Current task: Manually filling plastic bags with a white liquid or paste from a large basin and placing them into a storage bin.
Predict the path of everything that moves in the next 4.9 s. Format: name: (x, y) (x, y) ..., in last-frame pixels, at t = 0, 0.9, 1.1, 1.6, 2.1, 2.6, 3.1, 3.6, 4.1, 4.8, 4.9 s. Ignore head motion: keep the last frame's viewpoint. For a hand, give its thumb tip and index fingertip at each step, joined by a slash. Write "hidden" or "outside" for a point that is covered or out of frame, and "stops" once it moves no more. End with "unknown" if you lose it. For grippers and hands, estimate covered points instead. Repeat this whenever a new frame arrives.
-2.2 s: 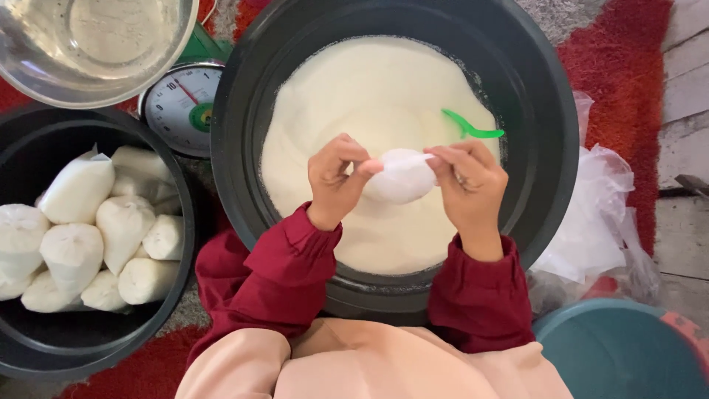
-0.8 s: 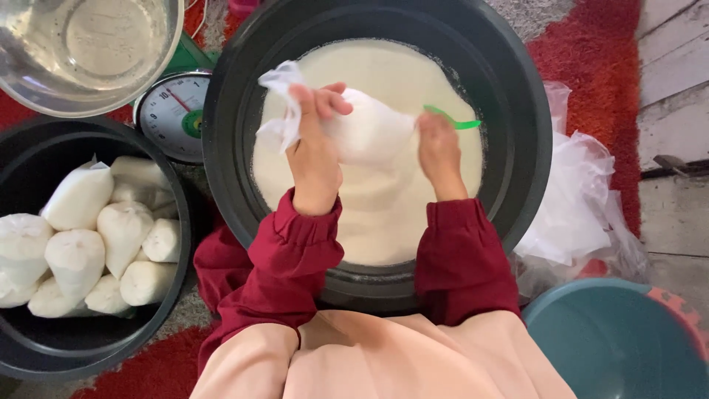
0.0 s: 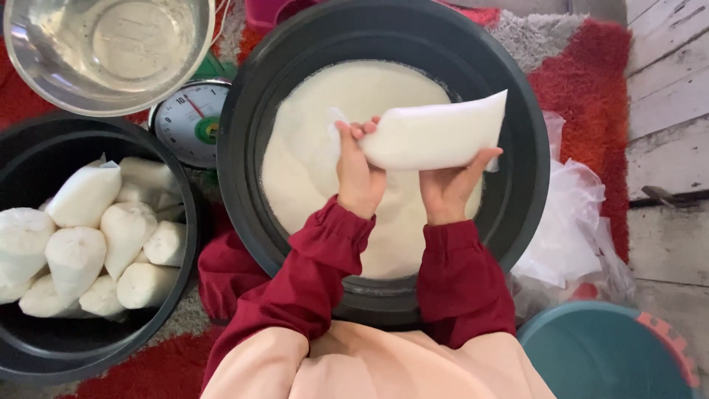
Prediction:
clear plastic bag of white granules: (430, 135) (455, 142) (454, 142) (461, 142) (467, 139) (474, 138) stops
left hand: (331, 126)/(355, 146) (381, 133)/(378, 133) (380, 129)/(376, 135) (376, 127)/(373, 141) (376, 126)/(376, 138) (376, 128)/(378, 134) (372, 129)/(376, 127) (371, 128)/(377, 116) stops
right hand: (502, 150)/(464, 128) (528, 150)/(495, 133) (526, 148)/(495, 131) (531, 148)/(502, 134) (536, 153)/(511, 133) (540, 154)/(519, 132) (541, 159)/(521, 136) (541, 159)/(523, 134) stops

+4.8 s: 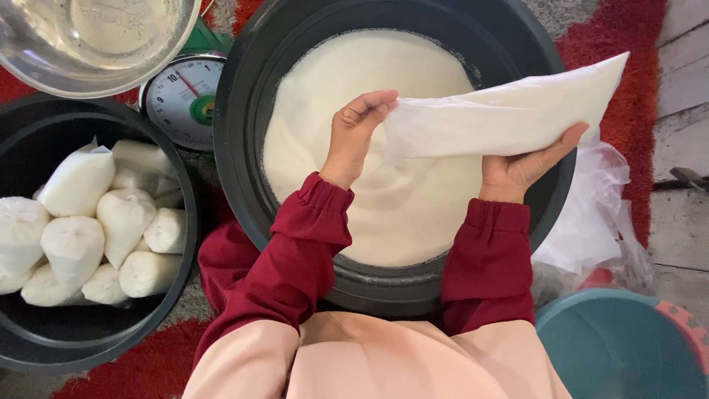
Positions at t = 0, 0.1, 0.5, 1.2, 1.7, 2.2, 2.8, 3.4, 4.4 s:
left hand: (385, 111)/(392, 95) (384, 109)/(393, 96) (382, 107)/(389, 98) (380, 106)/(385, 100) (378, 107)/(384, 102) stops

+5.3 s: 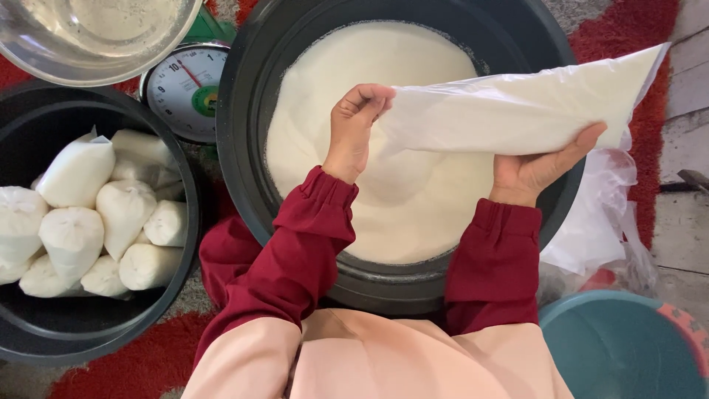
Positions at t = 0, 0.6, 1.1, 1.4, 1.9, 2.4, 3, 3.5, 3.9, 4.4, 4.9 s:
right hand: (593, 140)/(580, 100) (596, 141)/(586, 102) (597, 143)/(590, 104) (600, 144)/(593, 105) (603, 145)/(596, 105) (605, 144)/(598, 101) (605, 146)/(600, 103) (602, 146)/(599, 105) (606, 143)/(600, 103) stops

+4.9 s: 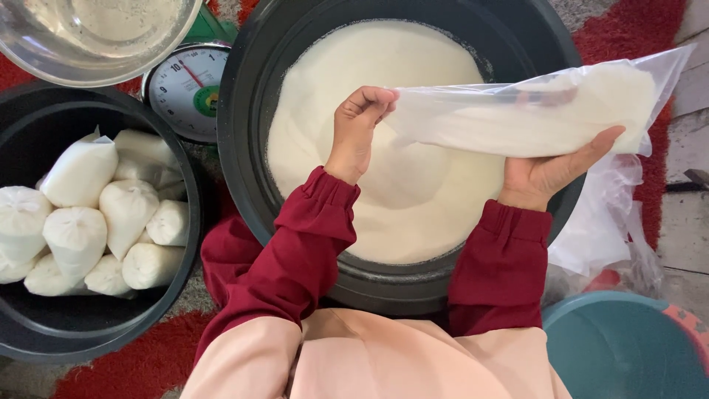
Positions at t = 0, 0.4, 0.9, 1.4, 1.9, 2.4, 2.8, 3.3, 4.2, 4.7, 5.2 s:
clear plastic bag of white granules: (541, 113) (541, 113) (541, 114) (542, 113) (540, 113) (536, 112) (535, 113) (534, 116) (529, 106) (540, 89) (534, 65)
left hand: (385, 100)/(390, 101) (384, 99)/(389, 101) (383, 100)/(388, 99) (385, 103)/(390, 81) (383, 104)/(386, 79) (382, 103)/(385, 80) (382, 104)/(385, 80) (380, 104)/(385, 80) (375, 104)/(379, 82) (375, 107)/(380, 84) (380, 106)/(376, 90)
right hand: (610, 141)/(610, 102) (611, 142)/(608, 102) (611, 142)/(606, 100) (616, 141)/(612, 96) (617, 145)/(604, 95) (618, 141)/(600, 94) (622, 140)/(599, 92) (629, 138)/(603, 92) (633, 114)/(616, 98) (645, 87)/(642, 57) (648, 23)/(670, 4)

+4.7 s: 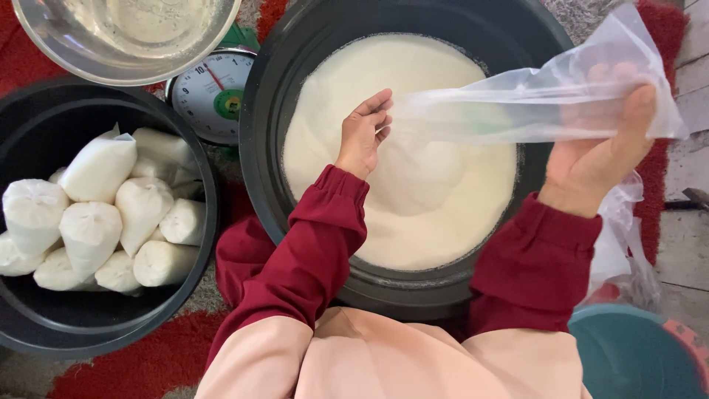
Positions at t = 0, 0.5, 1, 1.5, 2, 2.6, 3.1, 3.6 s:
clear plastic bag of white granules: (543, 102) (537, 79) (527, 67) (520, 56) (530, 79) (524, 67) (518, 81) (526, 58)
left hand: (383, 114)/(388, 94) (388, 114)/(383, 99) (389, 108)/(386, 104) (413, 114)/(408, 100) (399, 102)/(402, 82) (392, 109)/(397, 82) (397, 102)/(397, 84) (408, 114)/(394, 70)
right hand: (641, 101)/(638, 74) (644, 44)/(663, 28) outside/(645, 30) (660, 18)/(645, 7) (624, 3)/outside outside outside (652, 16)/outside

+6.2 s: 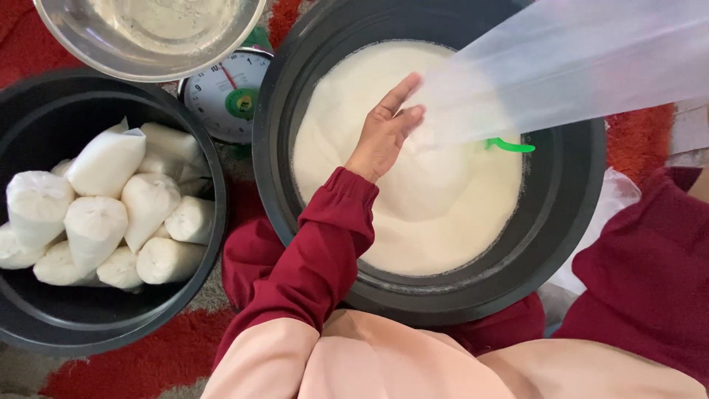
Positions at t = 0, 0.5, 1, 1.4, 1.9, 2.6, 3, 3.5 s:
clear plastic bag of white granules: hidden (564, 78) (661, 138) (609, 236) stops
left hand: (418, 114)/(415, 79) (415, 116)/(416, 79) (424, 107)/(432, 103) (427, 110)/(430, 94) (424, 101)/(424, 83) (254, 127)/(217, 103) (157, 250)/(96, 219) (126, 230)/(82, 206)

